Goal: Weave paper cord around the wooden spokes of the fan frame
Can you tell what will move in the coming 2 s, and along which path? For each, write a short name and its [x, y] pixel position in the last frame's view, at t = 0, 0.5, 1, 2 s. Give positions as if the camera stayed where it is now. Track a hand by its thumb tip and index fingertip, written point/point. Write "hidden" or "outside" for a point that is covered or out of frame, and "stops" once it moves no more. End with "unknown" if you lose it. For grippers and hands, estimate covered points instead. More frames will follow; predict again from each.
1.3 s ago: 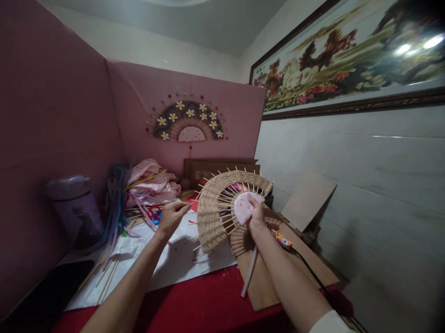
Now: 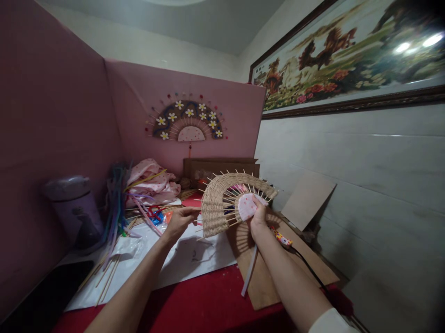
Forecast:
woven paper-cord fan with wooden spokes and pink center: [232, 194] [236, 193] [239, 193] [241, 193]

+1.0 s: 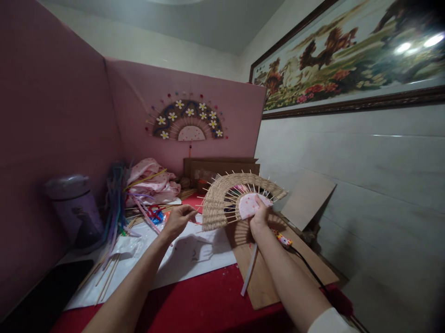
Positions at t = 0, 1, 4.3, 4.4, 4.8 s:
woven paper-cord fan with wooden spokes and pink center: [238, 192] [241, 193] hidden [209, 196] [196, 166]
left hand: [198, 212]/[197, 215] [199, 210]/[199, 215] [202, 218]/[209, 214] [202, 212]/[210, 210] [217, 152]/[223, 156]

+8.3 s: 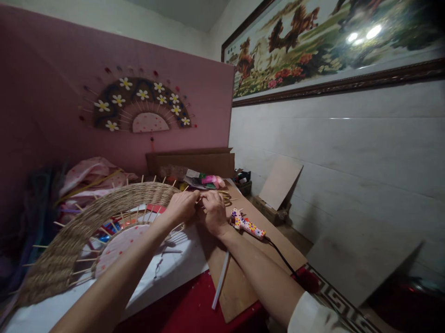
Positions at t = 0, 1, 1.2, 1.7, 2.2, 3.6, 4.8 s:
woven paper-cord fan with wooden spokes and pink center: [111, 222] [110, 235] [109, 235] [109, 236] [105, 234] [97, 236] [83, 237]
left hand: [193, 203]/[198, 201] [189, 216]/[199, 217] [190, 216]/[199, 216] [190, 216]/[199, 216] [191, 215]/[195, 217] [189, 210]/[192, 213] [186, 204]/[189, 206]
right hand: [198, 206]/[197, 204] [205, 216]/[201, 217] [205, 216]/[203, 217] [204, 216]/[202, 217] [204, 214]/[200, 217] [201, 212]/[196, 213] [247, 227]/[238, 213]

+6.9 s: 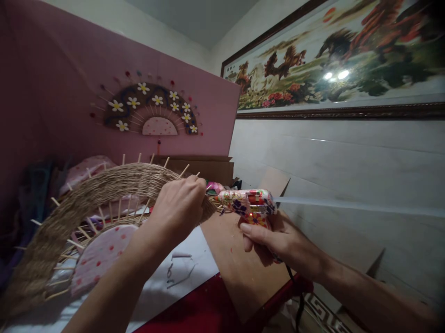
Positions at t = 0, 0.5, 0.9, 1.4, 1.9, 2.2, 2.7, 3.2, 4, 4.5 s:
woven paper-cord fan with wooden spokes and pink center: [97, 208] [98, 203] [96, 203] [95, 201] [94, 200] [96, 200] [93, 199] stops
floral-patterned hot glue gun: [249, 203] [242, 198] [242, 197] [240, 195] stops
right hand: [244, 227]/[250, 251] [237, 220]/[249, 243] [237, 220]/[251, 245] [236, 218]/[247, 242] [233, 216]/[244, 240] [233, 216]/[247, 243] [233, 219]/[247, 244] [231, 216]/[243, 238] [233, 217]/[250, 245] [233, 218]/[251, 243]

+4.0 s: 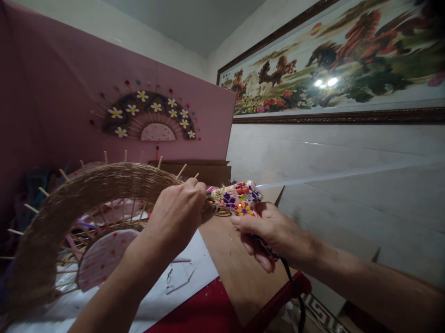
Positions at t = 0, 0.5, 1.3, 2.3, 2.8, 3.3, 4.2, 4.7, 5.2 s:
right hand: [232, 219]/[248, 246] [231, 220]/[248, 244] [233, 221]/[248, 239] [233, 219]/[250, 239] [230, 221]/[248, 237] [232, 220]/[248, 237] [232, 222]/[248, 239] [231, 219]/[246, 235] [232, 221]/[245, 236]

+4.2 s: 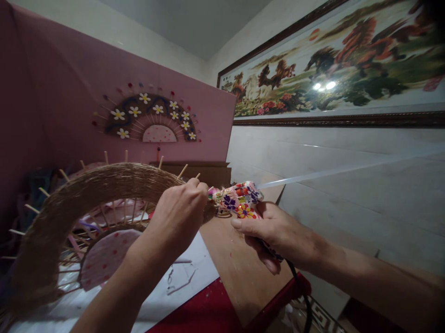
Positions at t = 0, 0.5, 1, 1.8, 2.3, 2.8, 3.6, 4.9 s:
floral-patterned hot glue gun: [237, 199] [239, 197] [238, 198] [242, 198] [255, 198] [255, 199] [250, 198] [238, 200]
left hand: [199, 199]/[202, 203] [198, 197]/[202, 202] [199, 198]/[202, 202] [197, 198]/[203, 201] [191, 197]/[196, 204] [190, 198]/[198, 204] [192, 198]/[197, 204] [198, 199]/[202, 202]
right hand: [234, 223]/[250, 240] [233, 220]/[248, 235] [234, 222]/[246, 236] [236, 220]/[252, 237] [248, 222]/[260, 246] [245, 222]/[268, 239] [242, 221]/[259, 237] [231, 222]/[250, 239]

